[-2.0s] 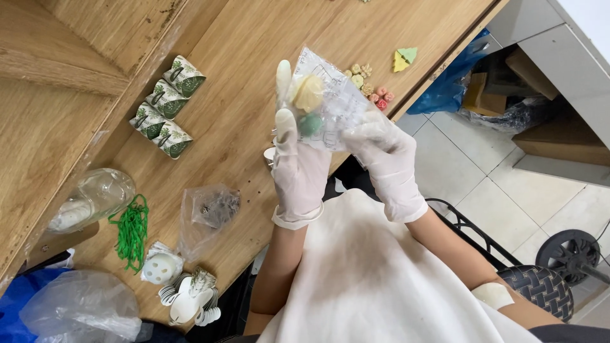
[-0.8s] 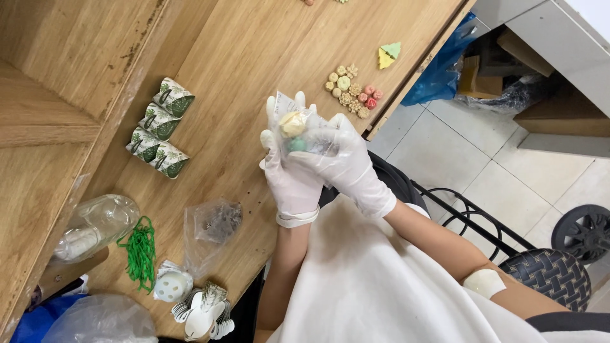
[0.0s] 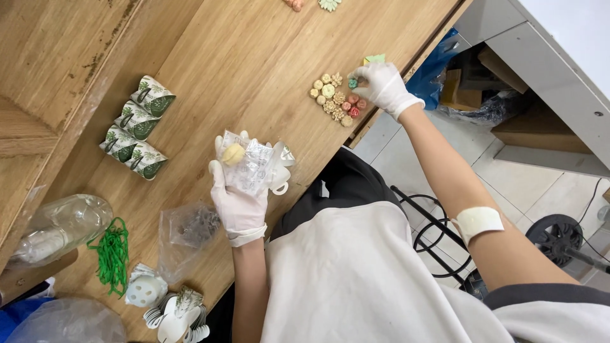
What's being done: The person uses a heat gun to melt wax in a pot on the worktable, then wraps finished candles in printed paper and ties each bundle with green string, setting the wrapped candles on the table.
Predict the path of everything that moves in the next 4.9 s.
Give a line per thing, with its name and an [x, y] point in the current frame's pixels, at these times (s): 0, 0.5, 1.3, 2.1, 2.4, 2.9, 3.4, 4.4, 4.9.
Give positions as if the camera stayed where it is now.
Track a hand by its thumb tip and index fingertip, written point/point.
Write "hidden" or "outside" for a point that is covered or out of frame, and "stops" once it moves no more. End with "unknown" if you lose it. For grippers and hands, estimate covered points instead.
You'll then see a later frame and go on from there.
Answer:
clear plastic bag with large white label: [250, 164] [248, 161] [268, 153] [248, 168] [229, 175] [235, 183] [237, 184] [239, 176] [211, 192]
teal wax flower: [354, 83] [332, 107] stops
pale yellow wax piece: [233, 153] [235, 152] [266, 137] [291, 164] [321, 159] [365, 112] [356, 114] stops
left hand: [209, 165]/[219, 138] [208, 161]/[220, 135] [240, 152]/[233, 129] [211, 187]/[211, 147] [203, 185]/[208, 161] [208, 190]/[209, 162] [212, 193]/[213, 165] [211, 186]/[206, 163] [181, 207]/[175, 183]
right hand: [354, 90]/[352, 77] [352, 88]/[344, 76] [306, 166]/[295, 160] [290, 176]/[283, 162] [326, 161]/[312, 154] [359, 120]/[367, 109] [359, 123]/[357, 110] [273, 170]/[278, 166] [235, 197]/[233, 193]

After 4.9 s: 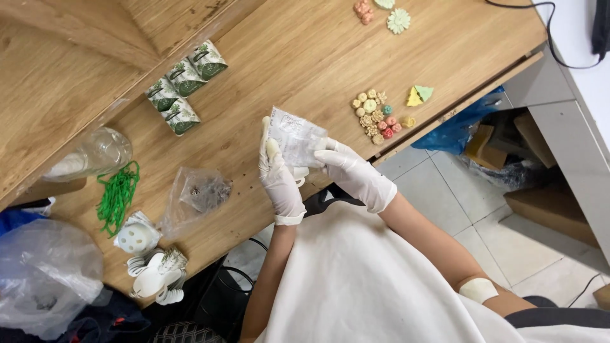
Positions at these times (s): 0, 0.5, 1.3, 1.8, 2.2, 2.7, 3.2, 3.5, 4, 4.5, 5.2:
clear plastic bag with large white label: [296, 139] [190, 185] outside outside outside outside outside [43, 198] [52, 194] [41, 195] [14, 201]
pale blue round silicone mold: [135, 237] [135, 237] [135, 237] [135, 237] [135, 237] [135, 237] [63, 212] [28, 199] [16, 198] [33, 194] [55, 182]
left hand: [270, 142]/[266, 120] [209, 172]/[205, 149] [78, 239]/[84, 229] [17, 255]/outside [9, 252]/outside [13, 221]/[9, 212] [91, 201]/[58, 195] [47, 202]/[34, 191] [33, 192]/[35, 185] [57, 188]/[54, 182] [99, 184]/[69, 174]
right hand: [318, 150]/[310, 148] [266, 163]/[258, 162] [97, 212]/[93, 190] [25, 234]/[6, 198] [29, 233]/[31, 219] [32, 204]/[44, 197] [45, 184]/[42, 180] [104, 175]/[106, 170] [115, 175]/[113, 171] [99, 179]/[97, 173] [80, 179]/[77, 177]

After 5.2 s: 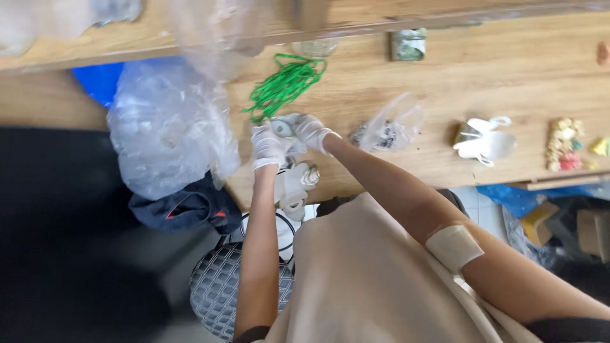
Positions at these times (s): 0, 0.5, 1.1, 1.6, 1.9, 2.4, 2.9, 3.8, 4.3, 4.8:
green and white paper gift box: [483, 140] [483, 140] [486, 164] [266, 192] [257, 191] [240, 187] [410, 252] stops
pale blue round silicone mold: [282, 128] [303, 185] stops
green and white paper gift box: [409, 48] [409, 48] [409, 48] [409, 48] [409, 48] [409, 48] [409, 48] [437, 173] [438, 177] [442, 175]
left hand: [294, 140]/[264, 117] [288, 142]/[239, 126] [276, 194]/[266, 189] [286, 197]/[272, 195] [270, 200]/[246, 185] [266, 194]/[244, 188] [254, 194]/[224, 190] [432, 181]/[418, 165] [423, 178]/[422, 173] [438, 181]/[428, 173]
right hand: [279, 128]/[271, 124] [489, 109]/[500, 74] [523, 135]/[521, 124] [277, 167]/[273, 158] [270, 156]/[260, 150] [251, 165]/[252, 157] [329, 109]/[322, 97] [444, 174]/[445, 172] [434, 178]/[436, 178] [440, 176]/[436, 164]

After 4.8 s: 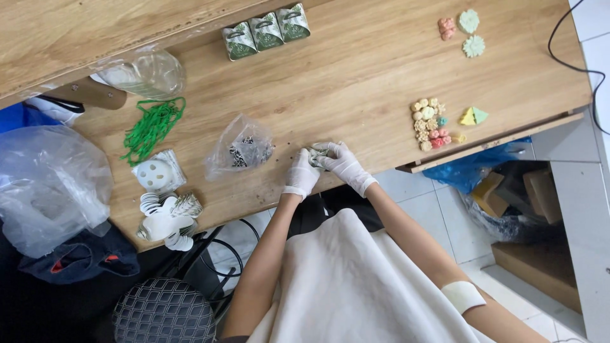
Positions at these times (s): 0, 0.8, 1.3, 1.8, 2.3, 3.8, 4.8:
green and white paper gift box: [318, 156] [327, 157] [327, 154] [327, 145] [326, 146] [184, 178] [105, 185]
left hand: [323, 164]/[312, 157] [318, 165]/[315, 158] [348, 173]/[348, 172] [331, 155]/[329, 148] [323, 156]/[323, 143] [174, 184]/[166, 172] [126, 196]/[118, 165]
right hand: [319, 158]/[315, 147] [341, 150]/[335, 139] [332, 150]/[331, 147] [333, 149]/[341, 148] [334, 146]/[333, 140] [230, 182]/[220, 170] [164, 174]/[169, 159]

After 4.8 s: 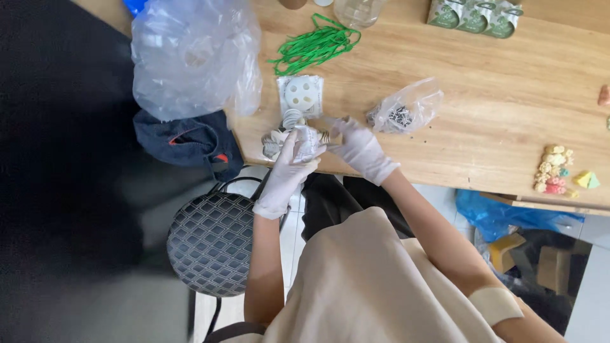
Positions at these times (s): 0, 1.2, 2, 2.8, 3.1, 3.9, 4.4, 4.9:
small clear plastic bag with white label: [307, 143] [601, 231] outside outside [609, 230] outside outside outside
left hand: [314, 162]/[302, 126] [590, 234]/[579, 206] outside [595, 228]/[586, 224] outside/[601, 216] outside outside outside
right hand: [326, 144]/[333, 130] outside outside outside outside outside outside/[595, 242] outside

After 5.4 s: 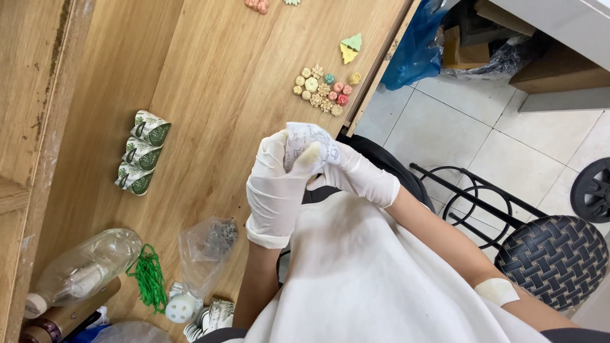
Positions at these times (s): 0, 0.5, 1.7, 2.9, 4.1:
small clear plastic bag with white label: [311, 146] [314, 153] [279, 146] [273, 152] [271, 151]
small coral wax flower: hidden hidden [337, 133] [376, 56] [349, 58]
left hand: [308, 145]/[295, 139] [301, 150]/[295, 142] [261, 144]/[270, 138] [256, 154]/[262, 146] [255, 153]/[261, 146]
right hand: [325, 147]/[299, 144] [326, 149]/[298, 149] [338, 131]/[329, 140] [359, 57]/[362, 58] [353, 64]/[350, 57]

